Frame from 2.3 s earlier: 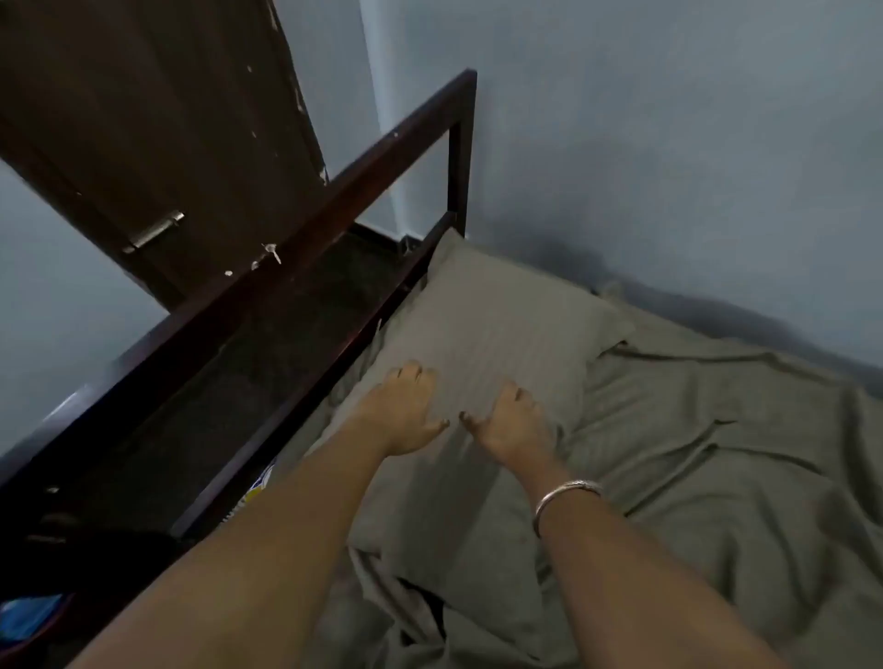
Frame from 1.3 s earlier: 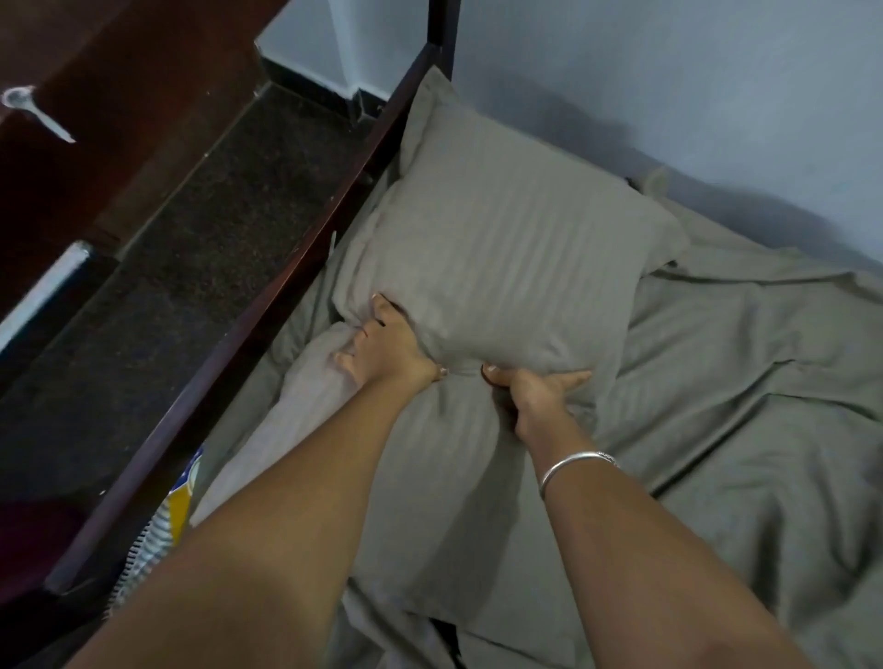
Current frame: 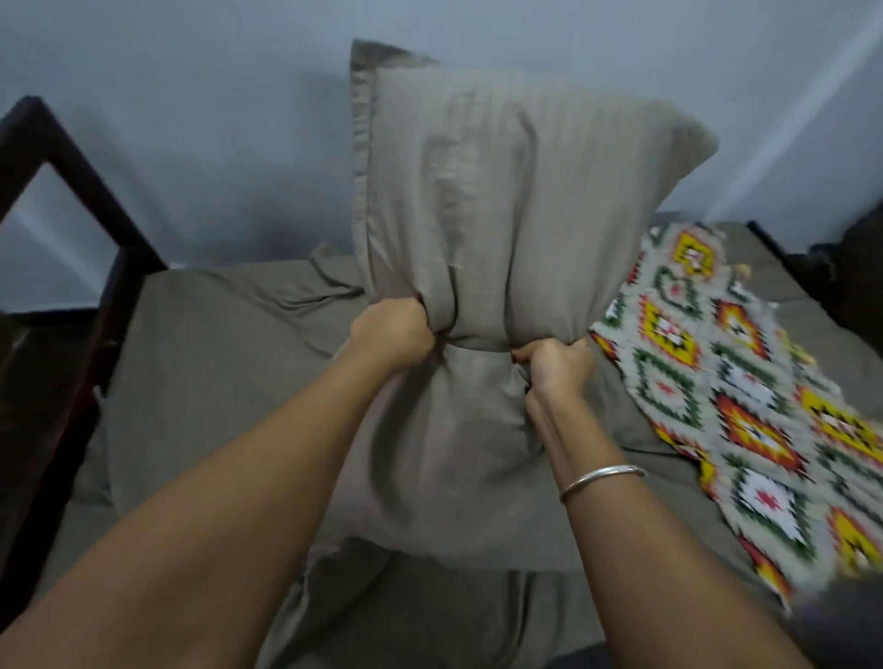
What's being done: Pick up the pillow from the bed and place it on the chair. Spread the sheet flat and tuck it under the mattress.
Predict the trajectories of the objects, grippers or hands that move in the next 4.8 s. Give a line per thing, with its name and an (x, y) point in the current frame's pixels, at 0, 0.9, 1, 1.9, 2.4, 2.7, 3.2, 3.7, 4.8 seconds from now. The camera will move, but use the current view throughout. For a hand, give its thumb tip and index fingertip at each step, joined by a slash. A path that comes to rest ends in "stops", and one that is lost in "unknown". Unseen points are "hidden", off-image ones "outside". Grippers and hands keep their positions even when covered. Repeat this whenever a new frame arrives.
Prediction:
grey-green pillow: (476, 338) outside outside hidden hidden hidden hidden hidden hidden
left hand: (430, 327)/(413, 317) outside outside unknown
right hand: (511, 357)/(542, 333) outside outside unknown

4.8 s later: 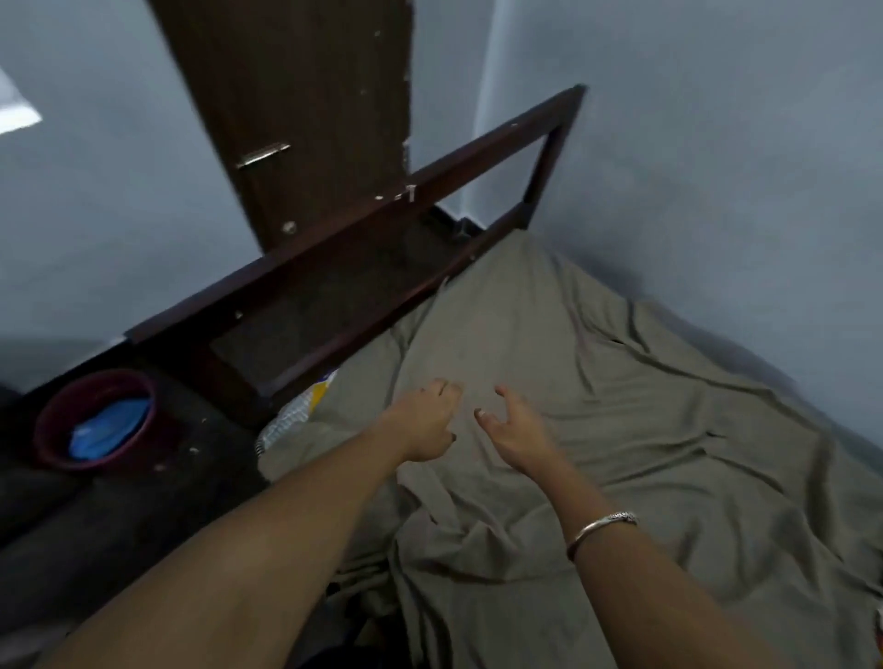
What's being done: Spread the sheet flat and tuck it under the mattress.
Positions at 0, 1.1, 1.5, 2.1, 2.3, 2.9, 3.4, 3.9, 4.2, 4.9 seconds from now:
grey-green bed sheet: (662, 441) (435, 400) (400, 405) (391, 424) (392, 427) (383, 434) (393, 415) (387, 410) (397, 408) (437, 423)
left hand: (454, 430)/(459, 375) (319, 459)/(313, 456) (281, 441)/(260, 433) (272, 455)/(249, 462) (269, 461)/(262, 473) (259, 455)/(252, 458) (295, 443)/(273, 418) (280, 438)/(274, 421) (307, 438)/(278, 421) (391, 387)/(365, 353)
right hand: (476, 411)/(497, 389) (350, 444)/(357, 426) (304, 416)/(311, 393) (292, 449)/(310, 433) (302, 467)/(309, 467) (280, 472)/(283, 471) (302, 442)/(291, 409) (291, 435)/(287, 411) (306, 435)/(302, 396) (396, 385)/(399, 354)

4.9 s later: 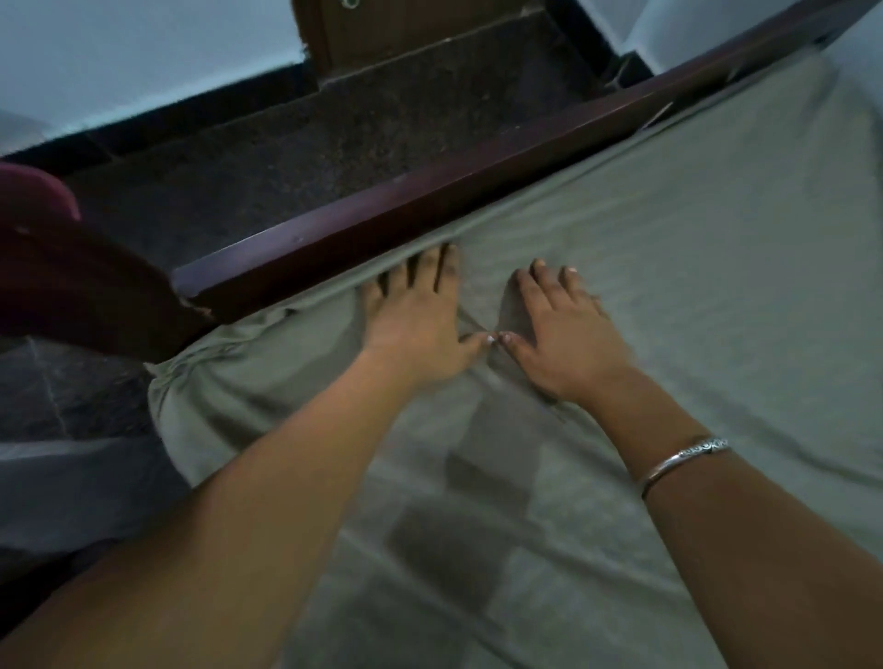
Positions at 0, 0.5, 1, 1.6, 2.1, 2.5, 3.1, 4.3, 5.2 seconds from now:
grey-green bed sheet: (579, 441) (590, 405) (682, 338) (742, 286) (754, 283) (757, 277) (784, 326) (815, 349) (738, 310)
left hand: (493, 331)/(449, 241) (478, 307)/(456, 236) (638, 215)/(629, 149) (714, 176)/(712, 102) (796, 145)/(807, 90) (793, 138)/(811, 78) outside outside (838, 174)/(856, 126)
right hand: (501, 328)/(522, 260) (479, 271)/(473, 212) (633, 213)/(659, 158) (711, 154)/(735, 104) (773, 152)/(794, 110) (830, 152)/(869, 129) outside outside (869, 201)/outside

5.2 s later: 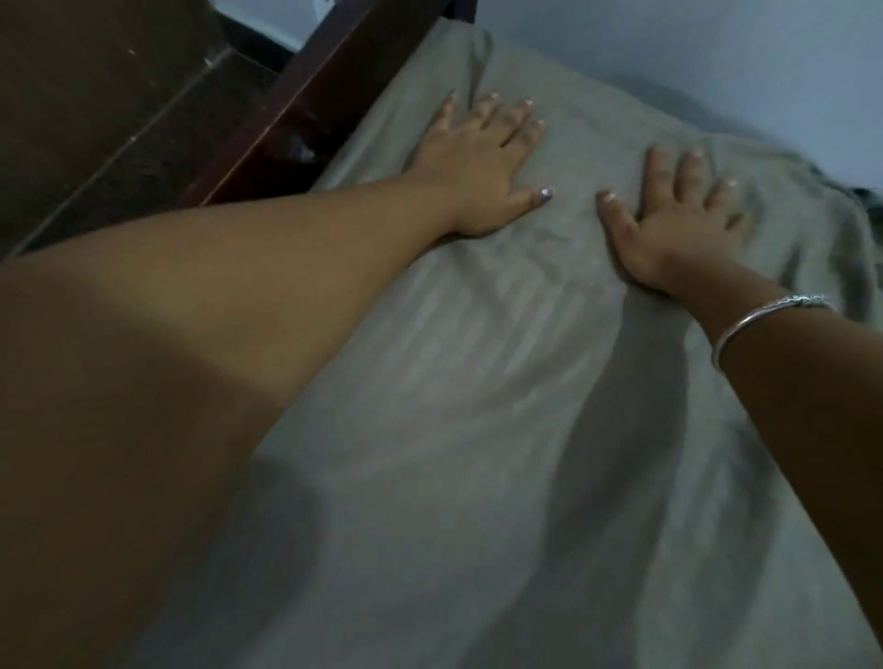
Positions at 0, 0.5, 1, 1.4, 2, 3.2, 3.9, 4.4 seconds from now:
grey-green bed sheet: (538, 386) (487, 435) (402, 620) outside outside outside outside outside
left hand: (546, 186)/(539, 111) (440, 242)/(396, 149) (285, 527)/(266, 409) outside outside outside outside outside
right hand: (605, 194)/(660, 150) (466, 310)/(517, 230) (312, 460)/(348, 348) outside/(213, 557) outside outside outside outside

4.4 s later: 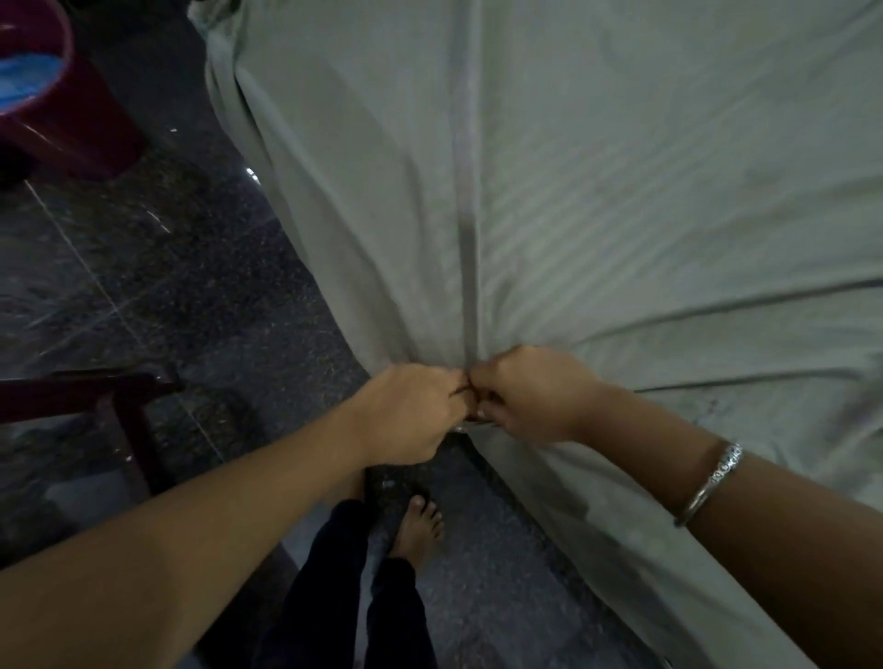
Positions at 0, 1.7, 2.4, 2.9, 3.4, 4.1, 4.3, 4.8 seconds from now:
grey-green bed sheet: (607, 248) (423, 130) (412, 145) (382, 194) (390, 185) (391, 202) (400, 206) (403, 209)
left hand: (449, 414)/(447, 411) (259, 151)/(243, 114) (285, 191)/(282, 162) (278, 184)/(290, 189) (255, 161)/(289, 144) (260, 151)/(291, 148) (259, 143)/(291, 139) (275, 147)/(296, 155)
right hand: (473, 395)/(474, 379) (242, 92)/(233, 28) unknown

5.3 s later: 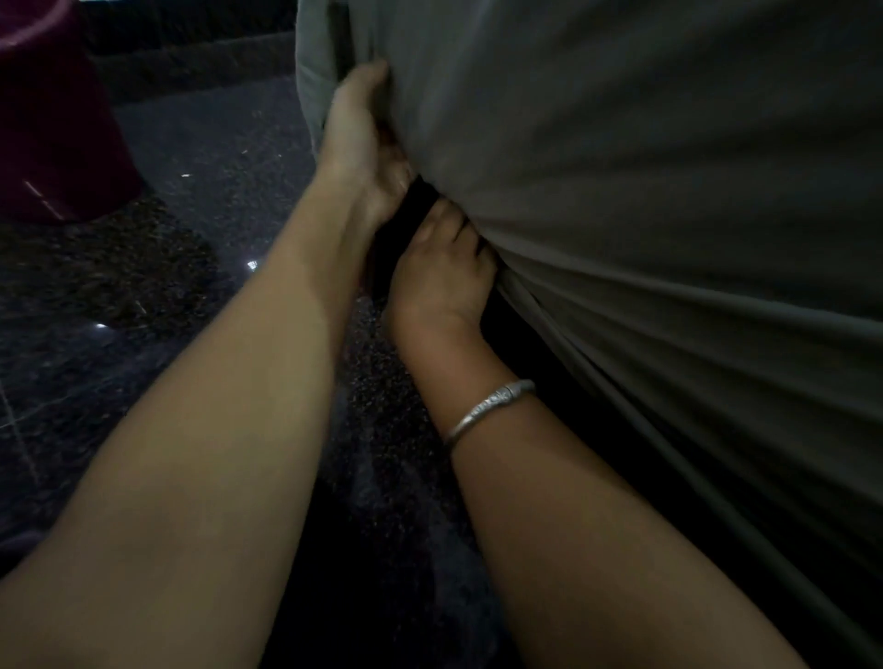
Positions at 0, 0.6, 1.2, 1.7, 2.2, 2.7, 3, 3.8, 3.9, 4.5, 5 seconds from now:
grey-green bed sheet: (648, 207) (712, 279) (746, 350) (753, 373) (773, 378) (777, 382) (759, 357) outside outside outside outside
left hand: (391, 67)/(429, 88) (506, 367)/(531, 318) (549, 449)/(578, 360) (530, 486)/(584, 405) (569, 467)/(608, 402) (621, 462)/(626, 399) (595, 500)/(650, 411) (735, 639)/(715, 608) outside/(804, 649) outside outside
right hand: (431, 254)/(450, 229) (542, 444)/(571, 364) (577, 518)/(632, 433) (596, 502)/(639, 429) (602, 466)/(642, 394) (637, 551)/(687, 489) (626, 498)/(673, 467) outside/(809, 651) outside outside outside

